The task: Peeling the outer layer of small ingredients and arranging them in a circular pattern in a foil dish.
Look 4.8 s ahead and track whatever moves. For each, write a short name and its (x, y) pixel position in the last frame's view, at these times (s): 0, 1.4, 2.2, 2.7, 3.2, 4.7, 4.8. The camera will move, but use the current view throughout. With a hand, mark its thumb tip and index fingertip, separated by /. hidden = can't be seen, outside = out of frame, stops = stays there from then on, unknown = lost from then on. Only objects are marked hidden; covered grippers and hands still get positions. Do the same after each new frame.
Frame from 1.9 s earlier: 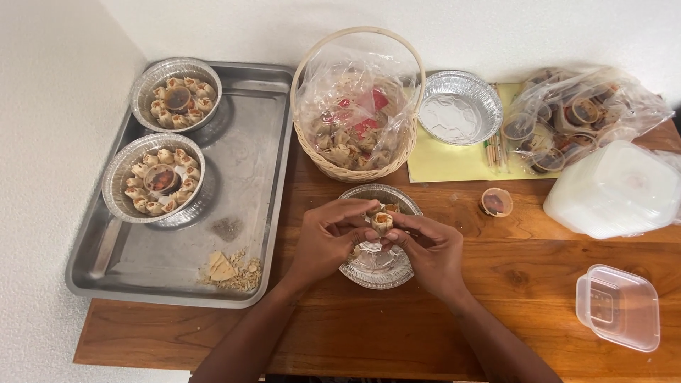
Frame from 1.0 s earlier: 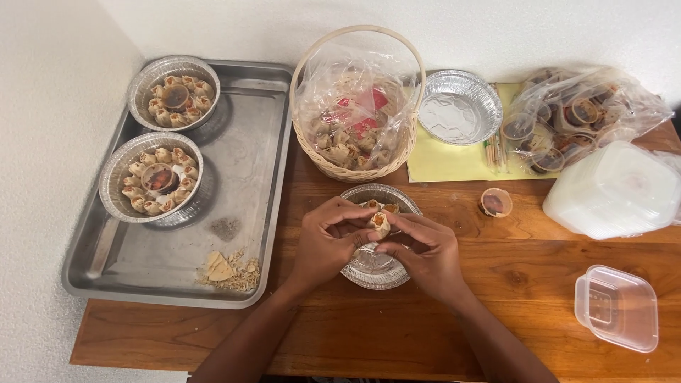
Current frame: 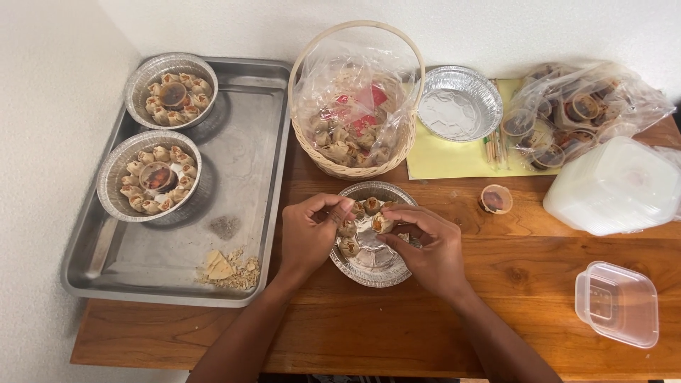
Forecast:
small dumpling with orange filling: (382, 223) hidden (395, 247) stops
left hand: (355, 200)/(355, 203) (353, 230)/(356, 226) (320, 204)/(340, 201) (342, 208)/(356, 210) (344, 207)/(356, 210) (346, 209)/(357, 202) (344, 209)/(355, 201)
right hand: (379, 236)/(386, 212) (380, 264)/(378, 248) (385, 259)/(387, 239) (392, 260)/(400, 235) (398, 257)/(400, 233) (340, 122)/(349, 131) (347, 125)/(345, 124)

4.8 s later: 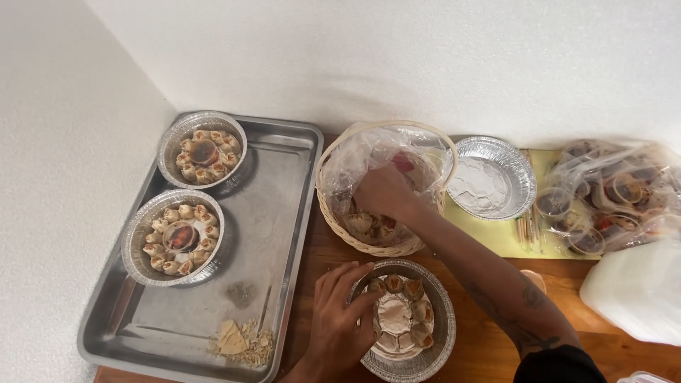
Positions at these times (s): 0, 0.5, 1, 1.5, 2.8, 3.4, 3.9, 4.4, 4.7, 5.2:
small dumpling with pale folded wrapper: hidden hidden (394, 227) (411, 326) (412, 329) (411, 327) (409, 330) (409, 334) stops
left hand: (367, 298)/(380, 294) (366, 300)/(378, 297) (372, 298)/(380, 294) (409, 340)/(405, 320) (408, 340)/(406, 314) (410, 340)/(404, 323) (412, 346)/(405, 323) (412, 351)/(406, 319) (408, 346)/(404, 320) (409, 355)/(406, 319)
right hand: (373, 193)/(372, 196) (364, 199)/(368, 194) (383, 243)/(394, 212) (411, 337)/(423, 306) (413, 342)/(424, 318) (408, 335)/(414, 314) (408, 340)/(413, 317) (414, 341)/(418, 320) stops

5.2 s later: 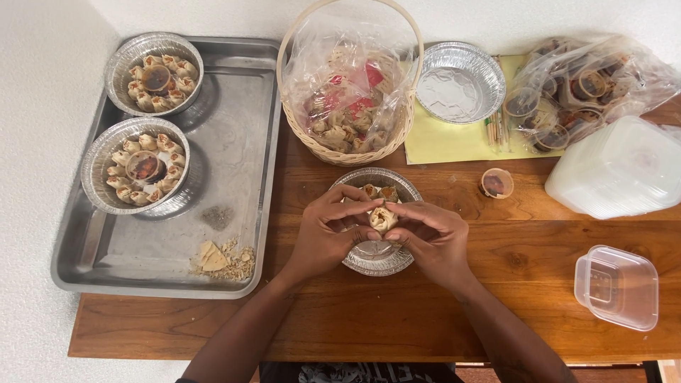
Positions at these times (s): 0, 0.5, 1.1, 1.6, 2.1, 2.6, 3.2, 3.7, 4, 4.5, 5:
small dumpling with pale folded wrapper: (383, 219) (381, 215) (380, 219) (381, 216) (377, 214) (372, 206) (366, 205) (365, 208) (365, 209) (362, 200) (375, 217)
left hand: (380, 235)/(376, 201) (380, 227)/(374, 196) (384, 234)/(378, 202) (384, 232)/(374, 202) (379, 228)/(371, 199) (375, 222)/(364, 190) (376, 222)/(361, 189) (377, 223)/(360, 195) (377, 225)/(359, 198) (371, 218)/(356, 186) (387, 230)/(376, 206)
right hand: (387, 229)/(388, 207) (388, 224)/(391, 204) (380, 227)/(383, 202) (389, 223)/(389, 198) (393, 225)/(395, 194) (396, 217)/(395, 203) (389, 224)/(384, 205) (381, 228)/(378, 206) (385, 233)/(380, 205) (389, 238)/(386, 199) (378, 231)/(381, 200)

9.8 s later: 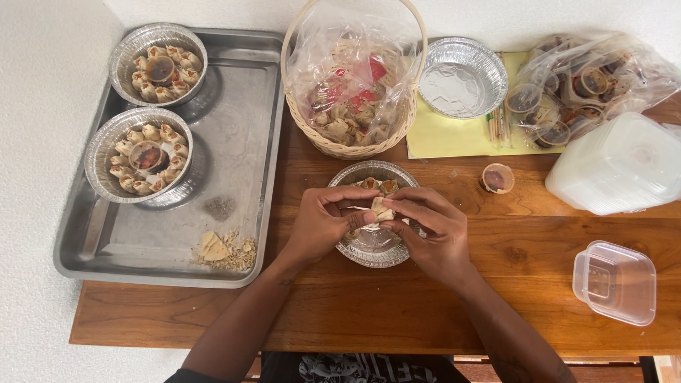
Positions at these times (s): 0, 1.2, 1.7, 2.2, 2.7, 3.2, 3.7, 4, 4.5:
left hand: (379, 217)/(377, 190) (384, 221)/(377, 182) (380, 221)/(374, 180) (380, 220)/(374, 178) (382, 225)/(375, 180) (380, 222)/(373, 177) (381, 220)/(375, 179) (382, 224)/(375, 176) (383, 225)/(371, 170)

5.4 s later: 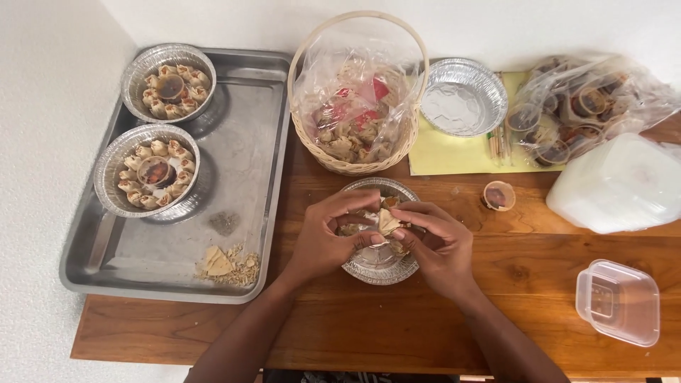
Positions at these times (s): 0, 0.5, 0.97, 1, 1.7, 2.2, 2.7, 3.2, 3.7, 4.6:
small dumpling with pale folded wrapper: (388, 222) (389, 221) (389, 222) (389, 222) (390, 218) (390, 221) (360, 196) (367, 196) (353, 202) (388, 221)
left hand: (388, 242)/(377, 196) (389, 240)/(383, 205) (388, 237)/(384, 204) (388, 237)/(383, 202) (384, 232)/(379, 208) (383, 228)/(380, 207) (352, 197)/(353, 186) (355, 200)/(356, 185) (337, 204)/(343, 191) (382, 234)/(380, 209)
right hand: (396, 231)/(395, 212) (397, 227)/(397, 208) (396, 228)/(396, 210) (396, 228)/(396, 210) (399, 226)/(397, 228) (418, 217)/(414, 221) (387, 233)/(394, 214) (201, 286)/(204, 282) (213, 271)/(203, 269) (391, 230)/(391, 213)

